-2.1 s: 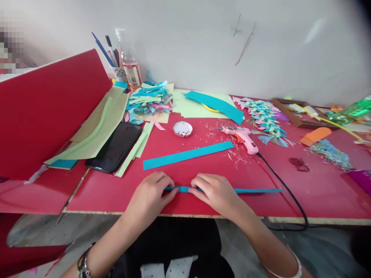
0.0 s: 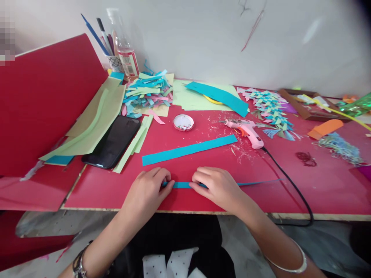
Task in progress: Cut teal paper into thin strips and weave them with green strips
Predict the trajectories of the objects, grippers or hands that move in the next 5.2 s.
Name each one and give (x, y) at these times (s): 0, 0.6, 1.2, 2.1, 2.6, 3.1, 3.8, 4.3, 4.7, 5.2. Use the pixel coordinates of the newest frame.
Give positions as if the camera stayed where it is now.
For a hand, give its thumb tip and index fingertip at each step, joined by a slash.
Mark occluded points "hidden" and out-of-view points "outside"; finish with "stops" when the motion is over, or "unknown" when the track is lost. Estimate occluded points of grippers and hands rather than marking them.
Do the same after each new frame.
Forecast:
folded teal paper strip: (223, 185) (222, 185) (222, 185) (223, 185) (201, 182) (200, 181) stops
left hand: (170, 181)/(168, 183) (167, 178)/(168, 179) (187, 214)/(187, 190) (193, 217)/(197, 184) (184, 190)/(186, 179) (186, 182)/(178, 181) (180, 179)/(173, 183) (157, 179)/(149, 182) (172, 185)/(172, 180) (183, 181)/(179, 182)
right hand: (192, 181)/(199, 186) (191, 182)/(198, 186) (191, 183)/(198, 186) (217, 183)/(220, 186) (194, 185)/(192, 185) (203, 181)/(204, 181) (202, 179)/(206, 180) (201, 178)/(208, 180) (201, 180)/(205, 180) (193, 180)/(197, 181)

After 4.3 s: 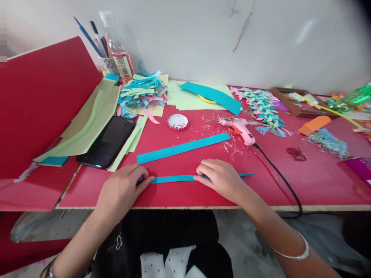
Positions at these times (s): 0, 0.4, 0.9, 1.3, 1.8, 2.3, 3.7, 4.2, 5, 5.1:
folded teal paper strip: (192, 178) (191, 178) (192, 177) (191, 177) (191, 177) (191, 177) (187, 170) (187, 169) (175, 174) (175, 174)
left hand: (151, 177)/(144, 181) (166, 183)/(166, 178) (177, 178)/(174, 180) (160, 178)/(157, 181) (150, 182)/(150, 180) (146, 192)/(164, 182) (184, 172)/(181, 171) (179, 170)/(174, 172) (189, 172)/(186, 173) (189, 172)/(186, 173)
right hand: (195, 176)/(202, 177) (195, 177)/(199, 177) (187, 177)/(191, 178) (188, 177)/(193, 178) (187, 177)/(193, 178) (187, 177)/(192, 178) (188, 169)/(190, 169) (204, 165)/(207, 168) (210, 169)/(212, 171) (212, 169)/(214, 170)

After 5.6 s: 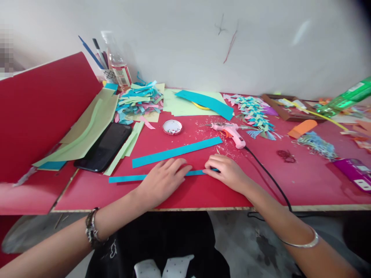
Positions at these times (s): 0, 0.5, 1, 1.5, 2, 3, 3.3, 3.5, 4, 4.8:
left hand: (184, 178)/(190, 168) (197, 209)/(202, 173) unknown
right hand: (204, 169)/(209, 172) (211, 169)/(214, 173) (211, 169)/(216, 173) (216, 166)/(221, 172) (216, 166)/(221, 172) (206, 195)/(199, 171) (215, 192)/(209, 169) (216, 192)/(209, 169) unknown

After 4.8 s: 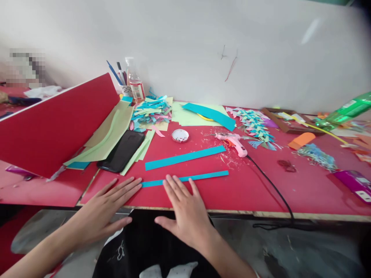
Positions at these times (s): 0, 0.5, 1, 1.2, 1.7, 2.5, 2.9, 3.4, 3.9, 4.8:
folded teal paper strip: (179, 180) (178, 182) (184, 190) (193, 190) (197, 190) (183, 182) (176, 180) (188, 188) (177, 185) (202, 182)
left hand: (129, 217)/(140, 187) (129, 209)/(140, 190) (152, 198)/(156, 194) (162, 194)/(163, 193) (167, 186)/(164, 196) (144, 180)/(132, 192) (139, 178)/(129, 192) (149, 183)/(141, 198) (163, 181)/(166, 182) (131, 170)/(135, 169)
right hand: (157, 219)/(163, 182) (217, 194)/(218, 175) (171, 195)/(171, 196) (177, 195)/(180, 199) (172, 187)/(174, 191) (212, 180)/(210, 186) (245, 168)/(245, 172) (194, 181)/(191, 186) (179, 184)/(178, 187) (212, 179)/(214, 189)

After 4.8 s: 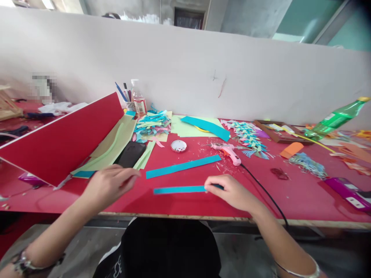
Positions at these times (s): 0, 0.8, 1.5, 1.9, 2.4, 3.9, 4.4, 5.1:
folded teal paper strip: (198, 189) (184, 188) (184, 189) (183, 189) (189, 183) (184, 165) (184, 187) (182, 184)
left hand: (134, 178)/(137, 177) (148, 189)/(140, 204) (167, 187)/(167, 188) (166, 184)/(161, 190) (180, 187)/(177, 184) (155, 161)/(163, 146) (191, 156)/(185, 161) (189, 153)/(189, 162)
right hand: (207, 186)/(209, 195) (224, 189)/(223, 193) (187, 190)/(188, 194) (189, 187)/(192, 197) (197, 183)/(195, 188) (199, 180)/(196, 192) (190, 150)/(194, 152) (186, 145)/(186, 148)

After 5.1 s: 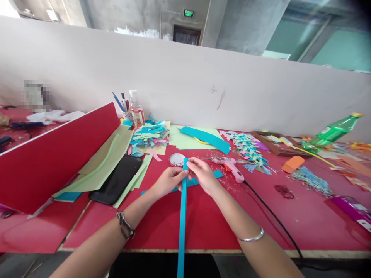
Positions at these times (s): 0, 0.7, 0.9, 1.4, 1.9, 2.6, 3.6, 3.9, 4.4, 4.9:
folded teal paper strip: (183, 208) (183, 213) (180, 214) (183, 216) (173, 209) (182, 195) (185, 187) (188, 181) (186, 188) (183, 210)
left hand: (190, 171)/(190, 181) (190, 173)/(191, 182) (190, 174)/(188, 185) (188, 171)/(188, 181) (190, 173)/(189, 184) (194, 178)/(195, 188) (193, 177)/(189, 187) (195, 182)/(189, 195) (192, 177)/(188, 166) (182, 167)/(182, 169)
right hand: (187, 163)/(187, 165) (186, 166)/(189, 172) (186, 166)/(187, 172) (187, 166)/(185, 170) (193, 161)/(192, 164) (210, 150)/(207, 151) (195, 158)/(192, 163) (201, 156)/(196, 159) (195, 160)/(196, 169) (181, 179)/(188, 185)

